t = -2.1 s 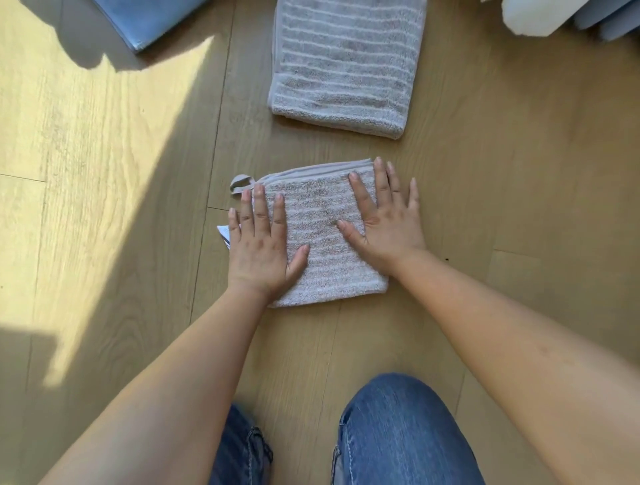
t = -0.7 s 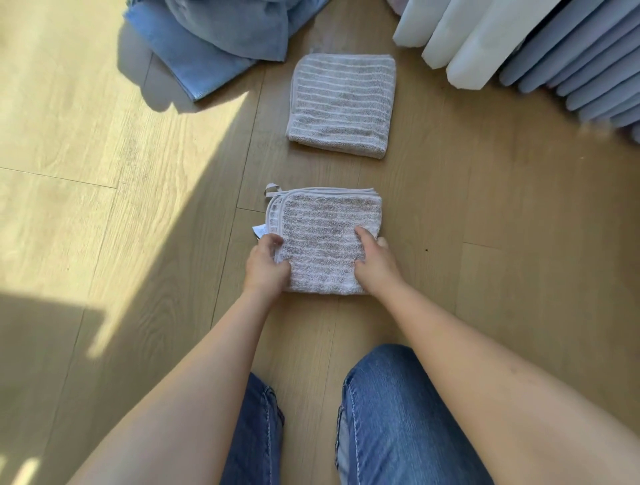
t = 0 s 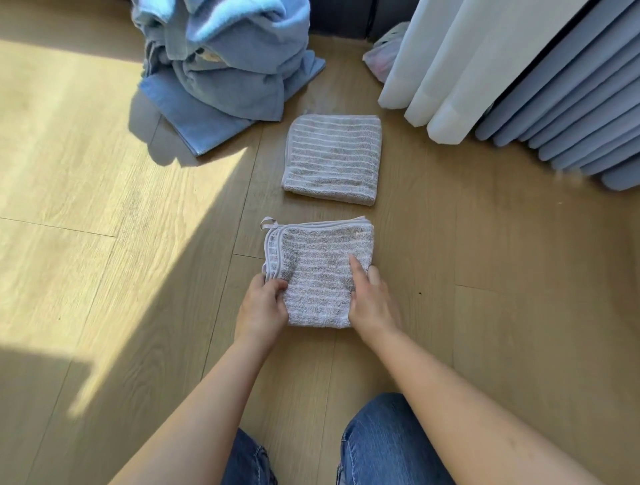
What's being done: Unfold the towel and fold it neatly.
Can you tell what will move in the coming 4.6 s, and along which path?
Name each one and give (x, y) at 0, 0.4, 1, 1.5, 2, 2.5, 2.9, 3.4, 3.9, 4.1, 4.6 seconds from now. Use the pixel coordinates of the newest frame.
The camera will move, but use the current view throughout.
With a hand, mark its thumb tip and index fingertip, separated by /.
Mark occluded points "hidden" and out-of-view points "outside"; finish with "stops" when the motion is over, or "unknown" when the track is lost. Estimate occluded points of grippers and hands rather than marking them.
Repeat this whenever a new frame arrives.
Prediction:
beige striped towel with loop: (318, 272) (322, 255) (337, 151) (335, 140) (335, 152) stops
left hand: (277, 291)/(282, 281) (282, 274)/(285, 264) (294, 172)/(297, 157) (286, 158)/(298, 139) (286, 178)/(287, 156) (264, 148)/(263, 135) (176, 40)/(172, 19) outside (118, 8)/outside outside (99, 3)/outside
right hand: (356, 295)/(353, 247) (360, 279)/(358, 232) (369, 169)/(370, 130) (371, 150)/(368, 115) (362, 176)/(371, 146) (364, 153)/(365, 118) (265, 33)/outside outside outside outside (311, 47)/(306, 2)

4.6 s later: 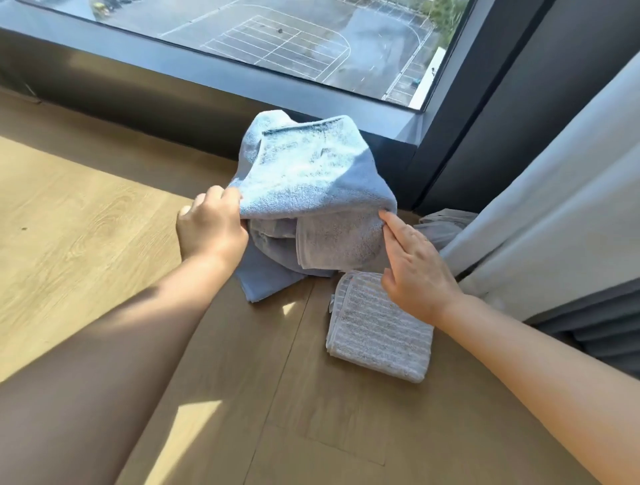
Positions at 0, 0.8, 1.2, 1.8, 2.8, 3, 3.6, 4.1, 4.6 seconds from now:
small blue towel: (315, 185) (391, 306) outside outside outside outside outside outside outside
left hand: (221, 214)/(228, 194) (242, 258)/(242, 252) (309, 401)/(312, 369) outside outside outside/(279, 483) (373, 442)/(373, 405) (378, 427)/(394, 390) (349, 423)/(356, 417)
right hand: (390, 268)/(387, 226) (492, 353)/(466, 298) outside/(517, 421) outside outside outside outside outside outside

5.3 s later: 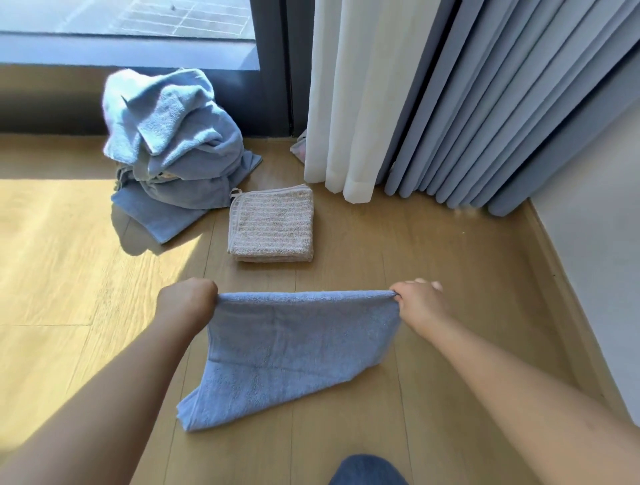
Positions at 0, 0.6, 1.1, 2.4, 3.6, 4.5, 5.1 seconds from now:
small blue towel: (290, 347) (242, 335) (260, 321) (287, 397) (288, 359) stops
left hand: (200, 292)/(207, 295) (70, 272)/(89, 277) (84, 242)/(85, 259) (161, 424)/(159, 447) (215, 331)/(211, 303) (261, 358)/(247, 336) (236, 357)/(217, 334)
right hand: (404, 291)/(389, 293) (448, 248)/(411, 248) (461, 226)/(428, 228) (421, 428)/(406, 426) (360, 315)/(361, 291) (310, 353)/(320, 320) (342, 340)/(358, 308)

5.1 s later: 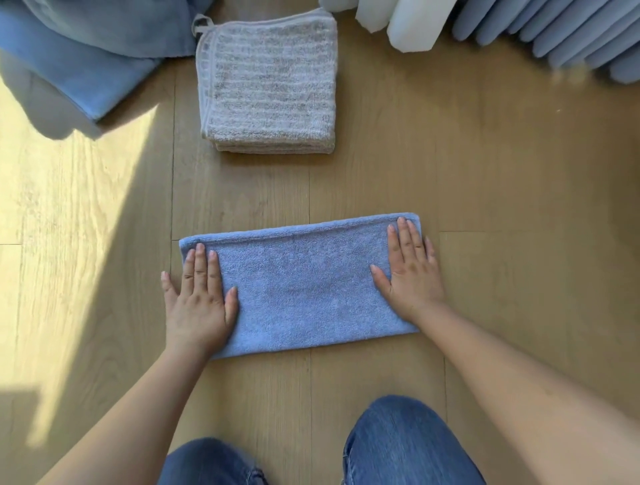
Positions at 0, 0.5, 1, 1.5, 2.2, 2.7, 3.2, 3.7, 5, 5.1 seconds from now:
small blue towel: (303, 286) (300, 285) (298, 282) (311, 283) (382, 282) (330, 284) (303, 281) (293, 283) (286, 281) (286, 281)
left hand: (234, 286)/(205, 254) (364, 321)/(390, 296) (427, 314)/(427, 302) (433, 330)/(436, 323) (466, 331)/(489, 330) (307, 343)/(320, 345) (268, 364)/(262, 340) (248, 350)/(240, 345) (287, 282)/(259, 241) (289, 281)/(258, 238)
right hand: (375, 265)/(397, 222) (406, 230)/(409, 212) (399, 245)/(394, 238) (410, 238)/(410, 238) (477, 210)/(480, 202) (305, 233)/(314, 209) (250, 243)/(262, 210) (224, 256)/(229, 225) (294, 276)/(308, 239) (293, 276)/(304, 229)

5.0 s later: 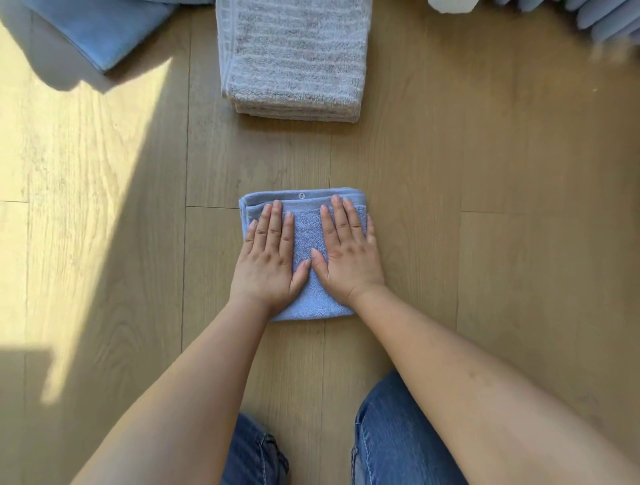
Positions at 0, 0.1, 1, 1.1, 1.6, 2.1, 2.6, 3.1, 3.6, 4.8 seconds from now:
small blue towel: (304, 254) (304, 254) (292, 309) (291, 319) (305, 282) (302, 85) outside (296, 24) (299, 36) (299, 36)
left hand: (305, 256)/(276, 212) (307, 254)/(277, 208) (278, 338)/(233, 306) (279, 348)/(233, 319) (260, 327)/(276, 294) (234, 127)/(249, 86) (218, 17)/outside (246, 90)/(225, 43) (224, 47)/(198, 13) outside
right hand: (312, 249)/(326, 213) (313, 249)/(324, 202) (336, 347)/(331, 287) (339, 352)/(332, 295) (346, 311)/(347, 260) (351, 130)/(361, 59) (340, 7)/outside (335, 86)/(355, 31) (338, 61)/(353, 2) outside

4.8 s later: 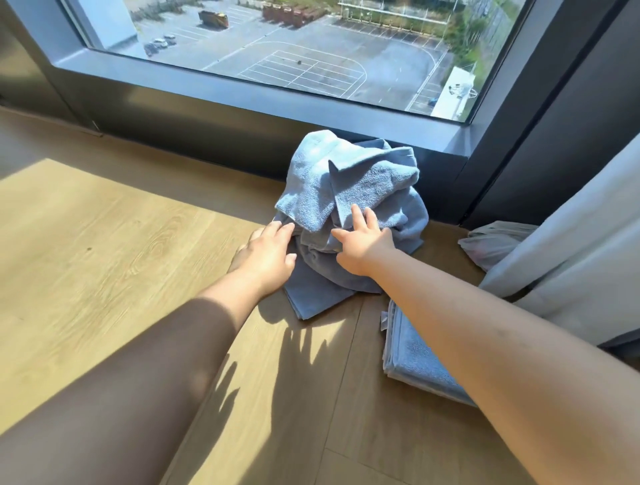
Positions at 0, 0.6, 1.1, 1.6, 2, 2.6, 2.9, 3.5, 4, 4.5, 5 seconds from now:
long light blue towel: (348, 180) (347, 181) (349, 178) (400, 257) (424, 285) (432, 441) outside hidden outside outside outside
left hand: (293, 248)/(290, 216) (295, 258)/(291, 221) (293, 261)/(281, 221) (380, 286)/(379, 251) (427, 285)/(406, 291) (492, 354)/(438, 362) unknown
right hand: (344, 247)/(334, 225) (356, 240)/(348, 215) (352, 248)/(342, 226) (432, 285)/(420, 261) (463, 326)/(452, 333) (483, 421)/(506, 438) outside unknown

